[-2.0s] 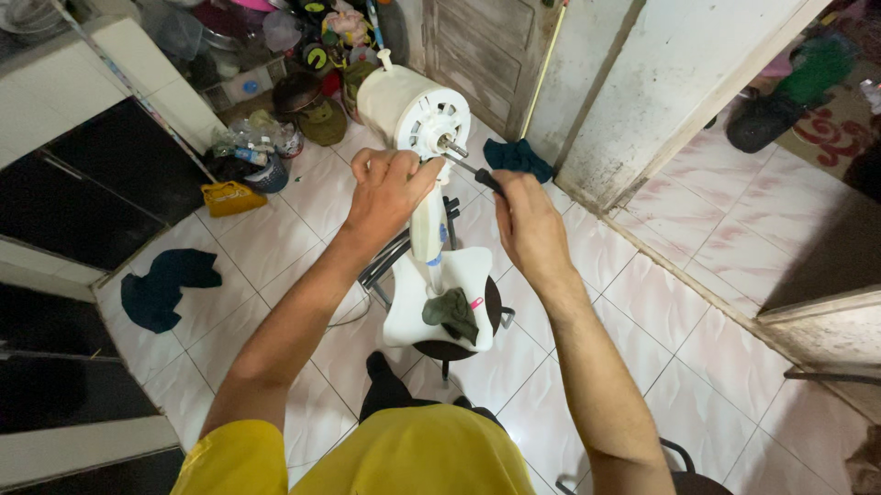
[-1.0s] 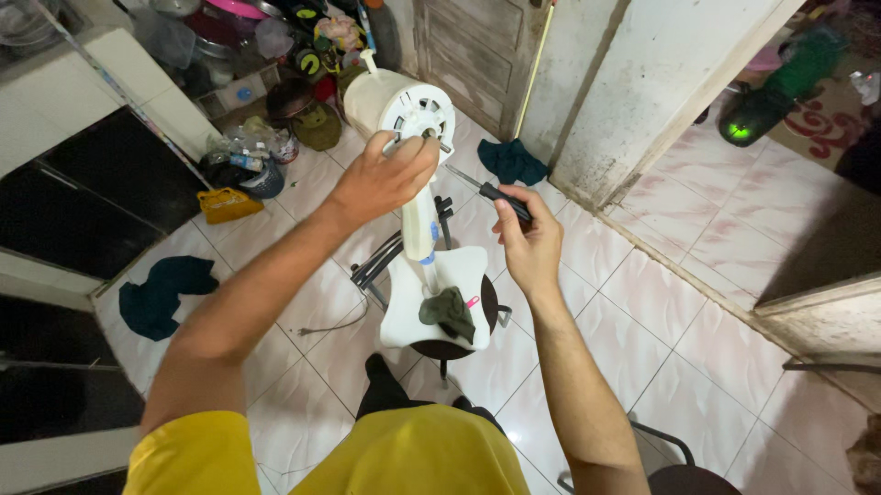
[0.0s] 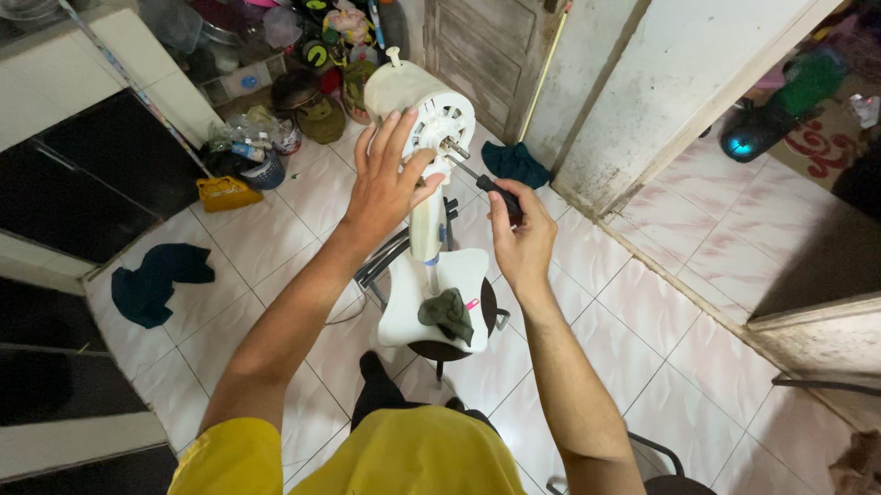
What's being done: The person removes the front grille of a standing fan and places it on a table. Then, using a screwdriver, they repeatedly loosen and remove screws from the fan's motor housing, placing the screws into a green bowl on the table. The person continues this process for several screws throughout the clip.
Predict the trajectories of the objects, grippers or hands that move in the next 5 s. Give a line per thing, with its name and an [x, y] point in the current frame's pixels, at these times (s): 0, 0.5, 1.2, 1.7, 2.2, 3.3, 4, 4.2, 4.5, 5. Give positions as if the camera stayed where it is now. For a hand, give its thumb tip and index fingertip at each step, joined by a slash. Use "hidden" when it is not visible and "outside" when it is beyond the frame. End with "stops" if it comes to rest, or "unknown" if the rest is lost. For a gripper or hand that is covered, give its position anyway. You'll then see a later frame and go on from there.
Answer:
black-handled screwdriver: [486, 183] [483, 185] [481, 172] [492, 191] [499, 204] [520, 219] [537, 217] [546, 221] [582, 245] [639, 344]
white standing fan body: [425, 202] [430, 199] [435, 201] [433, 204] [442, 195] stops
small metal screw: hidden hidden hidden hidden hidden hidden [437, 194] [449, 196] [444, 174] [519, 210]
left hand: [441, 176]/[429, 155] [442, 171]/[437, 154] [435, 168]/[445, 158] [440, 163]/[433, 154] [443, 163]/[456, 141] [446, 160]/[441, 155] [442, 199]/[443, 191] [437, 205]/[438, 197] [437, 181]/[438, 175] [506, 211]/[515, 214]
right hand: [492, 195]/[498, 184] [488, 197]/[495, 183] [485, 192]/[491, 170] [497, 203]/[507, 192] [509, 213]/[512, 206] [530, 227]/[526, 224] [548, 227]/[540, 225] [558, 233]/[550, 230] [600, 259]/[586, 257] [649, 364]/[616, 355]

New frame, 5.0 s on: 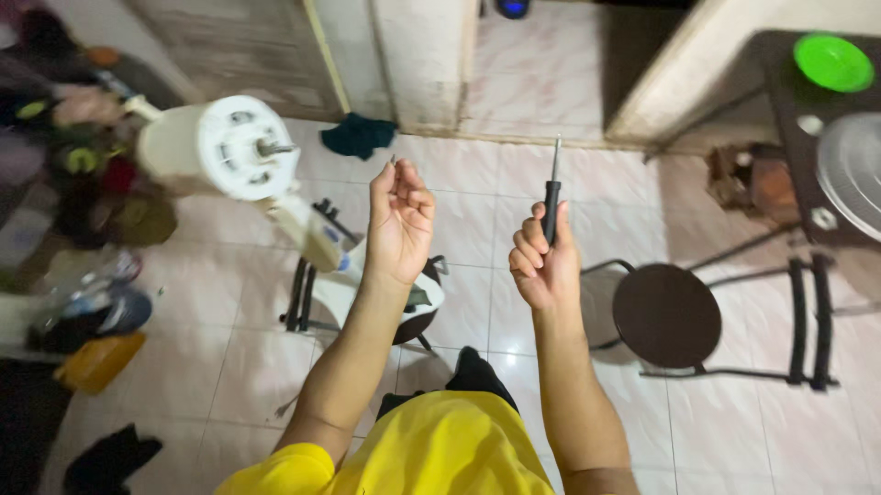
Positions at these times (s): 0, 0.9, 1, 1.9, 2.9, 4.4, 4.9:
black-handled screwdriver: [552, 194] [846, 138] outside outside outside [420, 152] [423, 135]
white standing fan body: [296, 217] [296, 217] [296, 217] [296, 217] [296, 217] [296, 217] [425, 42]
small metal screw: [394, 159] [703, 113] [727, 96] hidden hidden hidden hidden
left hand: [384, 168]/[393, 165] [701, 112]/[698, 122] [726, 94]/[721, 107] [812, 32]/[810, 28] outside [329, 178]/[266, 173] [331, 158]/[289, 155]
right hand: [568, 203]/[543, 215] [857, 147]/[842, 146] outside/[875, 130] outside outside [430, 163]/[428, 172] [434, 140]/[432, 151]

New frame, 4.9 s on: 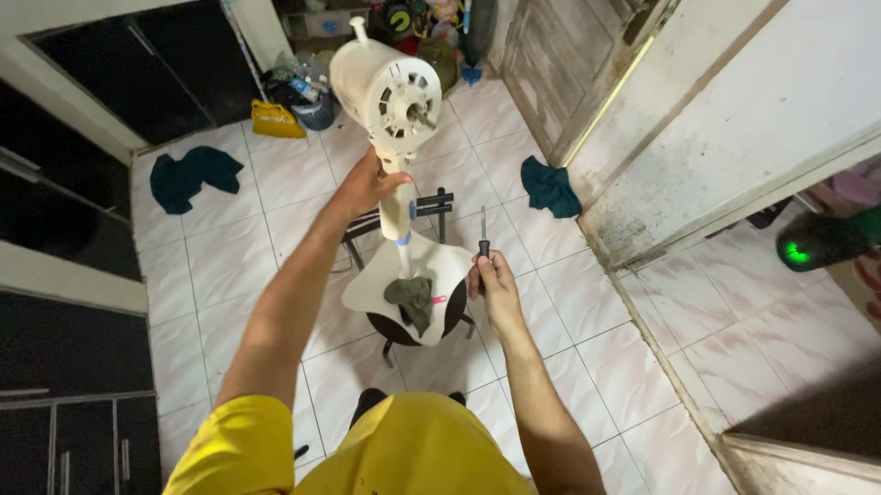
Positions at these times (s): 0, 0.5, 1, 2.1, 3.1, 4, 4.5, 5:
black-handled screwdriver: [483, 245] [478, 239] [426, 220] [403, 181] [430, 193] [423, 175] [413, 176] [426, 174]
left hand: [409, 178]/[395, 145] [419, 156]/[380, 139] [407, 179]/[408, 160] [411, 177]/[408, 158] [415, 152]/[408, 125] [401, 150]/[402, 127] [405, 152]/[410, 135] [401, 156]/[409, 137]
right hand: [483, 257]/[474, 262] [479, 249]/[471, 255] [426, 231]/[424, 228] [392, 193]/[408, 188] [428, 203]/[427, 202] [423, 201]/[429, 175] [404, 200]/[406, 176] [431, 183]/[419, 198]

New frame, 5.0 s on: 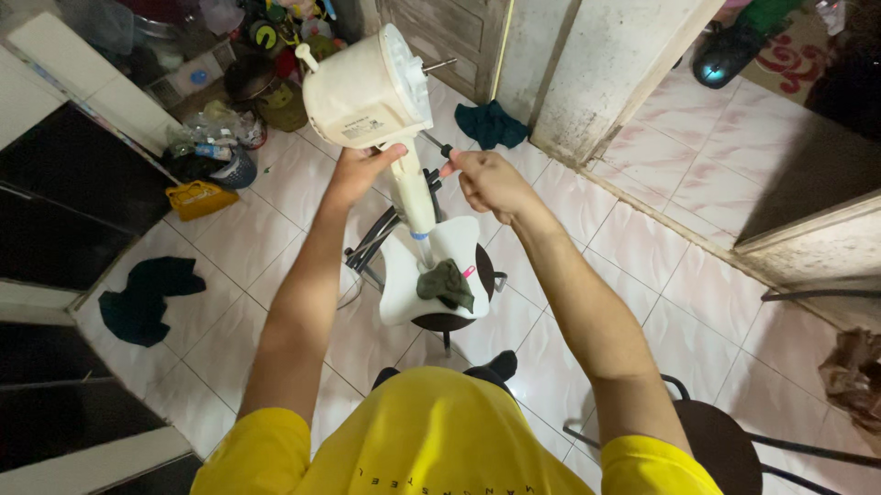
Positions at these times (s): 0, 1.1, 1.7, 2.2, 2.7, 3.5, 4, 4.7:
white standing fan body: [410, 186] [381, 199] [384, 201] [405, 195] [456, 173] [416, 156] stops
left hand: [402, 149]/[398, 127] [406, 163]/[394, 134] [408, 164]/[395, 134] [383, 150]/[358, 120] [383, 141]/[341, 122] [377, 160]/[388, 170] [398, 150]/[412, 130] [379, 148]/[413, 128]
right hand: [457, 155]/[448, 176] [439, 176]/[437, 152] [450, 182]/[447, 157] [453, 162]/[456, 174] [462, 149]/[457, 174] [464, 154]/[459, 148] [459, 150]/[441, 176] [446, 164]/[447, 154]

